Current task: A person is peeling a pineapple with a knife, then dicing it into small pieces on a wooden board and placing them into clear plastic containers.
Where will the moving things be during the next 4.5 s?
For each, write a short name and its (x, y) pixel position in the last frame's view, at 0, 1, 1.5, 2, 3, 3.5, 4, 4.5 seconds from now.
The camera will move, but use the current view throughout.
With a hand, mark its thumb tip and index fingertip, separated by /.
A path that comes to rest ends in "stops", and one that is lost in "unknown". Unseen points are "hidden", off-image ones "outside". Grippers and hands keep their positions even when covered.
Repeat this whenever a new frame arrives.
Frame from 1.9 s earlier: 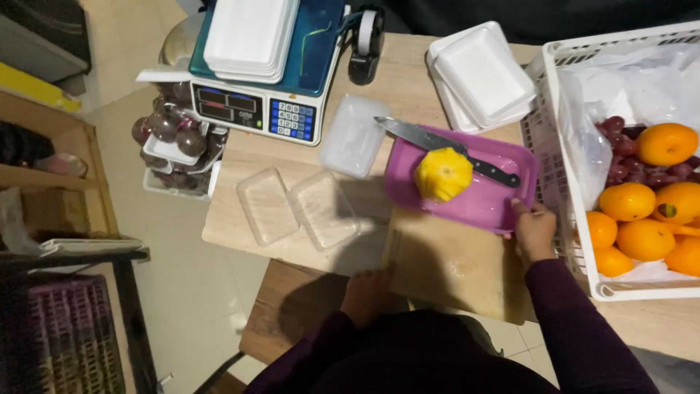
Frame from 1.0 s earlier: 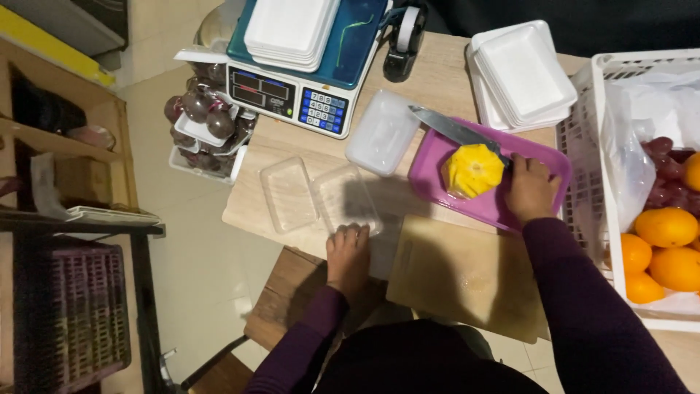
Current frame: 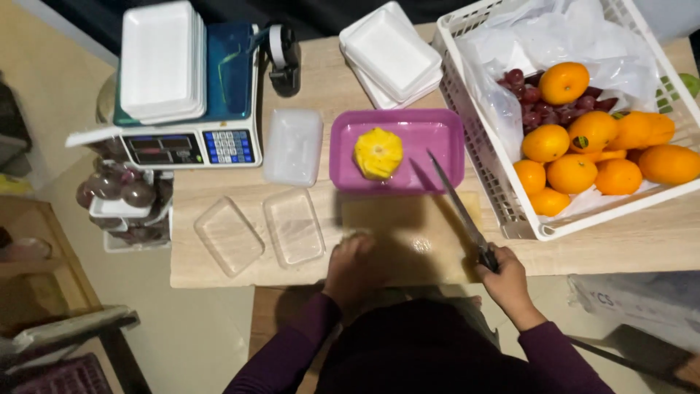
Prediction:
large black-handled kitchen knife: (464, 214) (461, 231) (435, 218) (486, 297) (480, 281) (464, 277) (441, 266) (427, 253)
peeled yellow pineapple: (378, 154) (370, 142) (375, 144) (399, 230) (417, 241) stops
left hand: (387, 277)/(374, 240) (380, 146)/(358, 112) (381, 154)/(362, 116) (406, 249)/(375, 206) (379, 253)/(358, 221) (386, 250)/(393, 218) (390, 241)/(386, 211) (373, 234)/(379, 210)
right hand: (478, 267)/(482, 254) (460, 267)/(454, 249) (432, 247)/(425, 232) (498, 327)/(466, 297) (498, 318)/(492, 292) (487, 307)/(489, 297) (484, 294)/(483, 283) (457, 282)/(452, 275)

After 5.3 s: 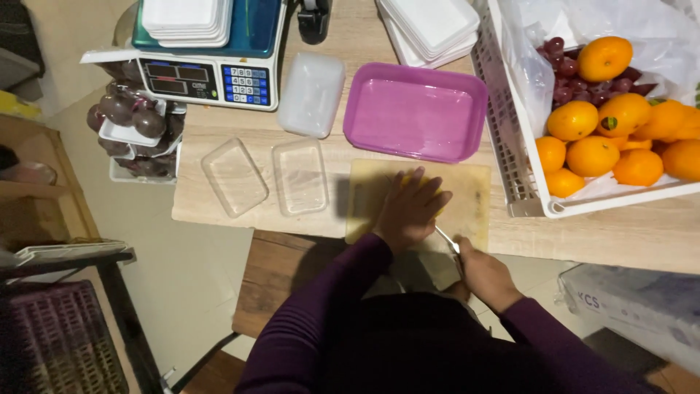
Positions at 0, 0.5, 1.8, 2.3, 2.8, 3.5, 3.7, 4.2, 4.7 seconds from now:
large black-handled kitchen knife: (443, 235) (536, 299) (443, 229) (452, 224) (446, 228) (434, 228) (438, 226) (431, 218) (426, 216)
peeled yellow pineapple: (421, 197) (422, 209) (408, 199) stops
left hand: (431, 214)/(449, 193) (412, 234)/(447, 185) (409, 229)/(388, 178) (412, 234)/(402, 172) (406, 230)/(398, 175) (407, 229)/(391, 178) (413, 228)/(367, 170) (411, 227)/(385, 170) (384, 226)/(374, 173)
right hand: (458, 263)/(458, 242) (570, 343)/(566, 322) (472, 272)/(477, 262) (477, 270)/(481, 260) (473, 271)/(480, 261) (464, 270)/(471, 266) (471, 269)/(475, 267) (475, 257)/(468, 252) (452, 244)/(447, 234)

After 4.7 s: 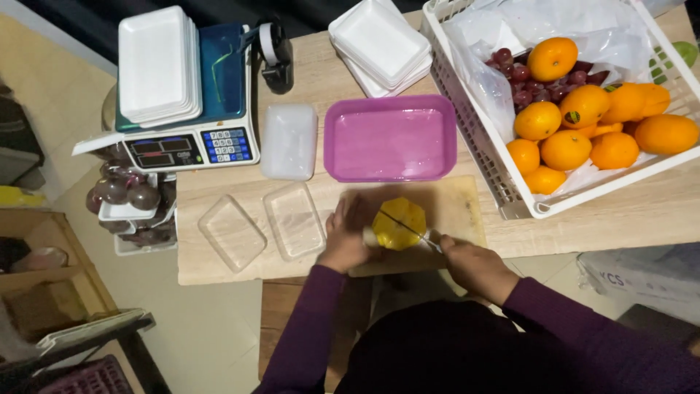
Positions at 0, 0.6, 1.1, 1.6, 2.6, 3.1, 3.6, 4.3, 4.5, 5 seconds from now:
large black-handled kitchen knife: (421, 238) (427, 237) (458, 258) (562, 282) (475, 233) (475, 240) (475, 241) (474, 228) (455, 222) (374, 228)
yellow pineapple wedge: hidden hidden hidden hidden hidden (366, 238) (370, 234) (324, 255) (305, 259) (291, 274)
left hand: (384, 253)/(364, 203) (434, 229)/(420, 199) (426, 232)/(422, 204) (404, 225)/(381, 192) (383, 250)/(379, 212) (367, 255)/(351, 220) (376, 247)/(360, 229) (316, 256)/(338, 254) (289, 263)/(323, 252) (281, 271)/(297, 263)
right hand: (452, 260)/(445, 250) (443, 246)/(434, 229) (487, 287)/(479, 270) (610, 324)/(603, 307) (483, 270)/(483, 265) (481, 277)/(482, 273) (482, 277)/(481, 271) (482, 265)/(481, 257) (465, 258)/(466, 251) (405, 258)/(400, 241)

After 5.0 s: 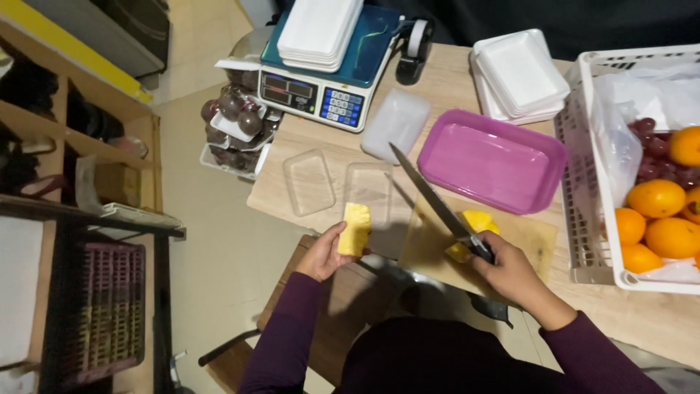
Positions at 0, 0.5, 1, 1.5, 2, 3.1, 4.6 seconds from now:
large black-handled kitchen knife: (452, 222) (413, 215) (419, 218) (412, 213) (412, 215) (404, 210) (401, 210)
yellow pineapple wedge: (354, 230) (360, 209) (355, 192) (362, 190) (360, 195) (355, 188) (362, 196)
left hand: (350, 222)/(362, 225) (349, 202)/(371, 202) (364, 215)/(349, 189) (363, 206)/(356, 190) (366, 209)/(354, 195) (359, 200)/(347, 189) (370, 208)/(352, 195)
right hand: (471, 260)/(470, 245) (434, 250)/(435, 237) (432, 239)/(439, 232) (435, 245)/(445, 236) (424, 237)/(432, 235) (423, 233)/(422, 215) (416, 235)/(421, 239)

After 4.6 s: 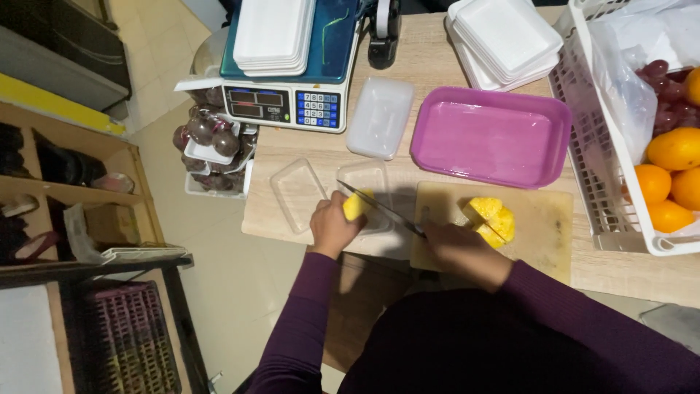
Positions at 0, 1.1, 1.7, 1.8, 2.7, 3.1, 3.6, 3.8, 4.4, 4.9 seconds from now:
large black-handled kitchen knife: (399, 220) (401, 221) (438, 214) (476, 209) (573, 256) (534, 218) (554, 220) stops
peeled yellow pineapple: (492, 219) (492, 219) (492, 219) (492, 219) (492, 219) (492, 219) (479, 209) stops
yellow pineapple wedge: (355, 206) (353, 203) (358, 213) (388, 221) (441, 219) stops
yellow pineapple wedge: (489, 236) (489, 236) (489, 236) (489, 236) (489, 236) (489, 236) (482, 243) (484, 241) (488, 244) (483, 252)
left hand: (366, 217)/(345, 207) (362, 213)/(342, 204) (373, 224)/(349, 209) (403, 229)/(383, 214) (457, 261)/(444, 236) (442, 240)/(464, 258) (489, 259)/(460, 227) (494, 256)/(477, 220) (487, 255)/(481, 224) (485, 265)/(481, 233)
right hand: (420, 243)/(426, 243) (410, 247)/(419, 243) (455, 239)/(465, 227) (499, 247)/(504, 233) (578, 290)/(597, 280) (547, 236)/(552, 227) (473, 222)/(474, 186) (477, 220)/(466, 197) (473, 223)/(455, 198) (474, 230)/(465, 201)

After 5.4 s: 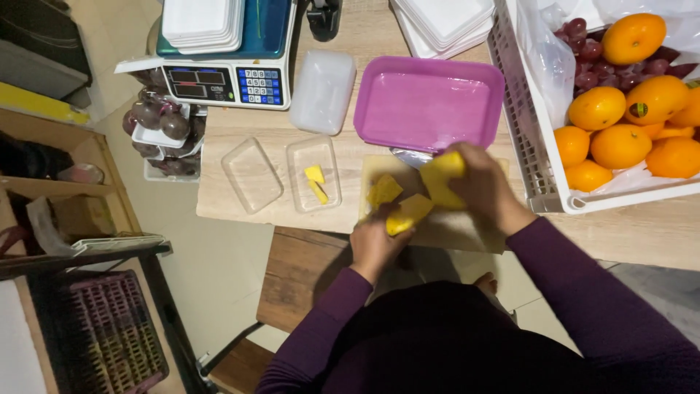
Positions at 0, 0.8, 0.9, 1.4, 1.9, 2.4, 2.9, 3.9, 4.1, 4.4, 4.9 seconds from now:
large black-handled kitchen knife: (416, 160) (416, 160) (416, 160) (467, 190) (452, 222) (452, 224) (437, 215) (437, 231) (432, 226) (431, 223) (434, 234)
peeled yellow pineapple: (443, 180) (479, 111) stops
yellow pineapple wedge: (408, 214) (427, 103) (428, 105) (403, 107) stops
left hand: (412, 232)/(395, 207) (422, 103)/(435, 87) (420, 100)/(431, 93) (393, 194)/(373, 165) (392, 210)/(372, 196) (398, 211)/(376, 198) (396, 210)/(377, 198) (398, 212)/(375, 201) (399, 212)/(376, 202) (400, 215)/(377, 202) (392, 219)/(376, 204)
right hand: (451, 182)/(445, 150) (476, 144)/(495, 116) (477, 184)/(502, 157) (491, 206)/(494, 196) (476, 248)/(483, 236) (478, 251)/(484, 238) (468, 240)/(467, 233) (465, 252)/(476, 254) (458, 247)/(468, 247) (452, 247)/(455, 229) (462, 261)/(467, 252)

